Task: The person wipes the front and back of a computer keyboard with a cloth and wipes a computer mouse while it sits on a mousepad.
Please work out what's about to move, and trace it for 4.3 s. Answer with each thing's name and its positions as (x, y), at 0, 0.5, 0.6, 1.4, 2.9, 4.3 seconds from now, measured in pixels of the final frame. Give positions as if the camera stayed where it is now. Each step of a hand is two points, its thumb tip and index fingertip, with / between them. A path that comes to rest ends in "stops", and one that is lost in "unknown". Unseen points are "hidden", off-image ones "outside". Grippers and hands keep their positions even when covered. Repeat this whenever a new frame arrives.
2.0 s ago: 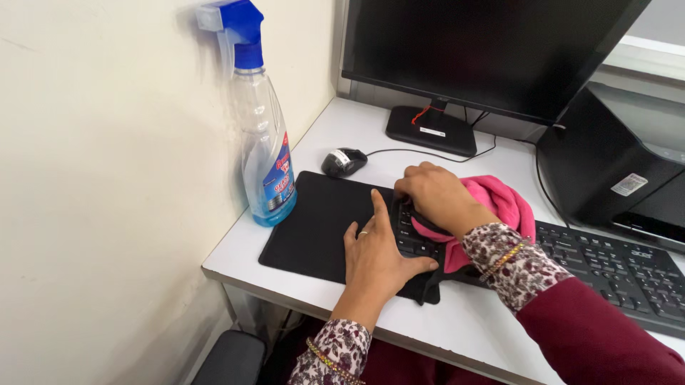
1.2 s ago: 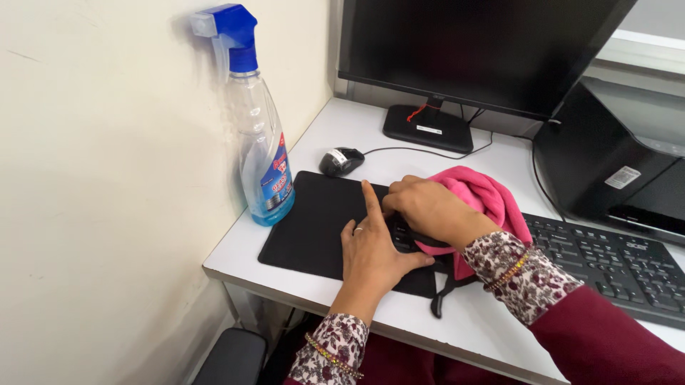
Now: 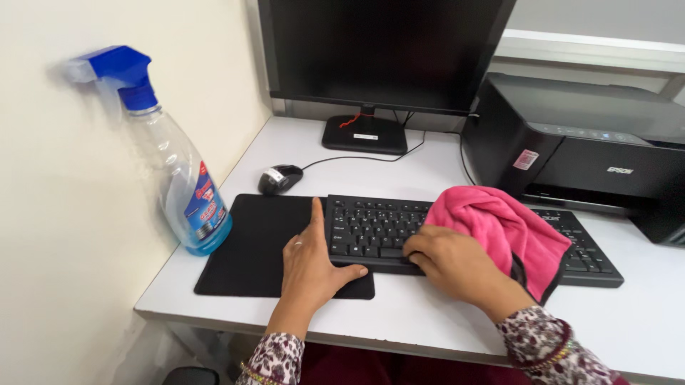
pink and grey cleaning cloth: (495, 227) (496, 232) (498, 227) (599, 258) (582, 261) (562, 258)
left hand: (367, 270)/(313, 200) (412, 254)/(401, 250) (405, 243)/(397, 245) (397, 243)/(383, 222) (412, 268)/(404, 242) (409, 260)/(400, 240)
right hand: (416, 261)/(411, 255) (415, 244)/(412, 238) (415, 252)/(414, 238) (523, 248)/(523, 241) (470, 259)/(476, 257) (467, 259)/(469, 251)

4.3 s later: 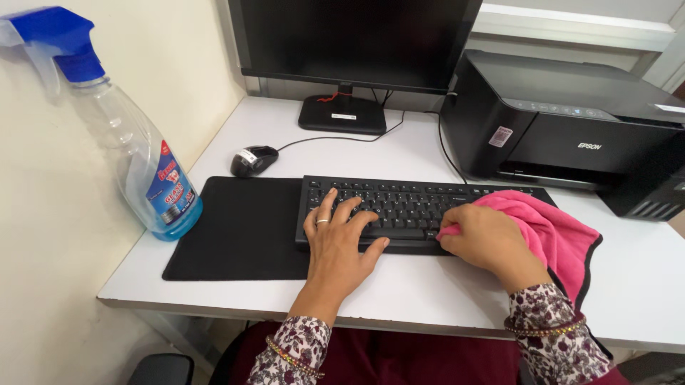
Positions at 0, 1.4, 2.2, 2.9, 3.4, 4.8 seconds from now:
pink and grey cleaning cloth: (537, 235) (548, 215) (562, 218) (427, 265) (365, 281) (325, 271)
black computer keyboard: (433, 217) (435, 217) (437, 215) (478, 207) (478, 207) (457, 215)
left hand: (385, 242)/(376, 222) (385, 245)/(374, 223) (387, 243)/(376, 221) (434, 238)/(400, 154) (390, 222)/(347, 151) (348, 188)/(339, 190)
right hand: (445, 239)/(447, 231) (440, 207)/(443, 209) (452, 207)/(455, 206) (429, 171)/(408, 127) (370, 202)/(380, 190) (413, 177)/(413, 166)

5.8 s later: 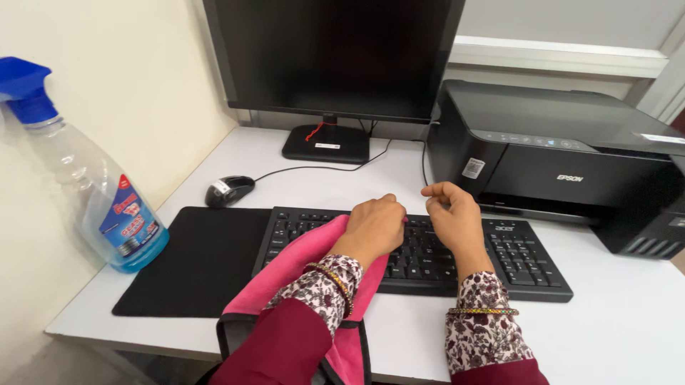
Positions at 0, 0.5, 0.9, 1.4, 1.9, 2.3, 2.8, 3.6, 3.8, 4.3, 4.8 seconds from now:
pink and grey cleaning cloth: (302, 265) (328, 260) (344, 265) (350, 269) (362, 272) (346, 274) (372, 300) (369, 306) (364, 313) (293, 354) (362, 350)
black computer keyboard: (412, 255) (417, 255) (404, 252) (400, 249) (399, 247) (400, 247) (415, 255) (415, 255) (415, 256) (403, 255) (398, 256)
left hand: (397, 223)/(395, 224) (425, 227)/(422, 226) (452, 240)/(448, 233) (462, 266)/(460, 265) (482, 260)/(482, 251) (466, 271)/(470, 266) (421, 200)/(414, 197) (280, 190)/(273, 185) (277, 207)/(275, 201) (280, 214)/(275, 203) (287, 222)/(276, 205)
right hand: (432, 202)/(426, 193) (448, 198)/(445, 190) (470, 197)/(468, 187) (472, 196)/(471, 187) (485, 191)/(485, 181) (481, 191)/(481, 182) (441, 179)/(427, 171) (384, 218)/(382, 219) (390, 224)/(394, 208) (306, 265)/(301, 248) (409, 265)/(404, 251)

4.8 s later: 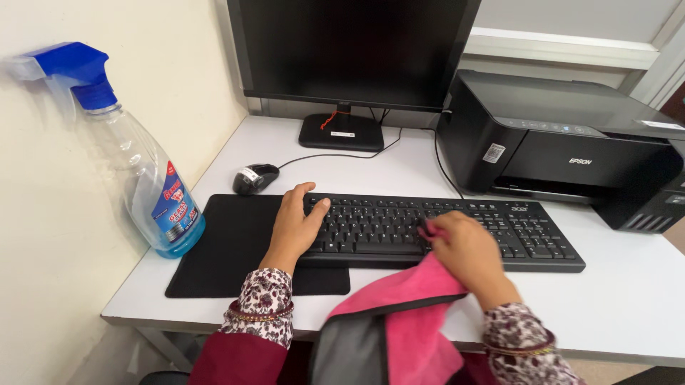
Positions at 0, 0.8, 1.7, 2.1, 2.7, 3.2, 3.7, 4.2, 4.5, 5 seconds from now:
pink and grey cleaning cloth: (398, 315) (508, 314) (560, 293) (527, 279) (455, 267) (390, 269) (421, 255) (387, 261) (358, 261) (353, 264)
black computer keyboard: (428, 231) (434, 226) (447, 204) (431, 189) (421, 175) (426, 174) (423, 174) (430, 174) stops
left hand: (325, 202)/(311, 186) (312, 210)/(307, 204) (330, 194)/(305, 186) (327, 150)/(308, 162) (309, 151)/(307, 140) (308, 154)/(303, 142) (312, 158)/(305, 145) (307, 157)/(303, 145) (288, 158)/(299, 149) (292, 160)/(300, 146)
right hand: (439, 238)/(433, 227) (577, 229)/(577, 227) (642, 215)/(637, 209) (578, 188)/(590, 185) (508, 182)/(543, 169) (406, 183)/(406, 152) (492, 174)/(520, 137) (411, 175)/(405, 133) (348, 174)/(334, 130) (340, 179)/(327, 143)

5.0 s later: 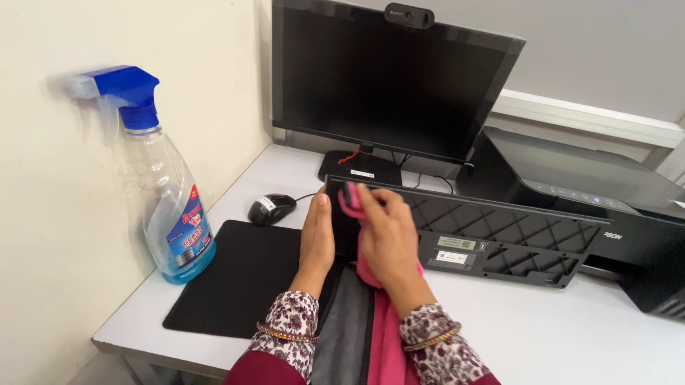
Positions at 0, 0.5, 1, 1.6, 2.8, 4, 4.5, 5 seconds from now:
pink and grey cleaning cloth: (372, 315) (381, 322) (390, 335) (389, 340) (403, 314) (398, 317) stops
black computer keyboard: (458, 233) (461, 232) (462, 231) (462, 232) (478, 234) stops
left hand: (322, 196)/(329, 182) (327, 197)/(330, 184) (343, 180)/(340, 186) (346, 182)/(341, 182) (361, 194)/(358, 183) (353, 195)/(351, 188) (360, 195)/(356, 186) (369, 195)/(360, 182)
right hand: (368, 222)/(361, 185) (361, 257)/(355, 198) (373, 281)/(355, 246) (376, 271)/(368, 225) (418, 231)/(425, 186) stops

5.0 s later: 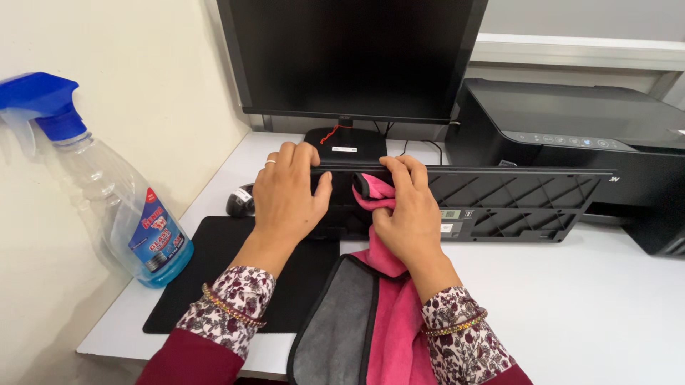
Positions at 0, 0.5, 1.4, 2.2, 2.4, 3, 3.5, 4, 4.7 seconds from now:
pink and grey cleaning cloth: (372, 299) (374, 301) (366, 291) (365, 299) (367, 299) (368, 293) (365, 312) (364, 326) (361, 323)
left hand: (328, 177)/(314, 164) (317, 176)/(315, 144) (299, 183)/(304, 157) (302, 183)/(308, 165) (303, 183)/(309, 166) (307, 184)/(310, 164) (311, 187)/(311, 168) (310, 181)/(309, 162) (306, 178)/(309, 160)
right hand: (386, 207)/(385, 160) (388, 208)/(386, 162) (399, 193)/(416, 146) (406, 206)/(405, 190) (407, 207)/(406, 190) (405, 208)/(405, 190) (343, 249)/(346, 184) (325, 276)/(315, 201) (325, 272)/(322, 220)

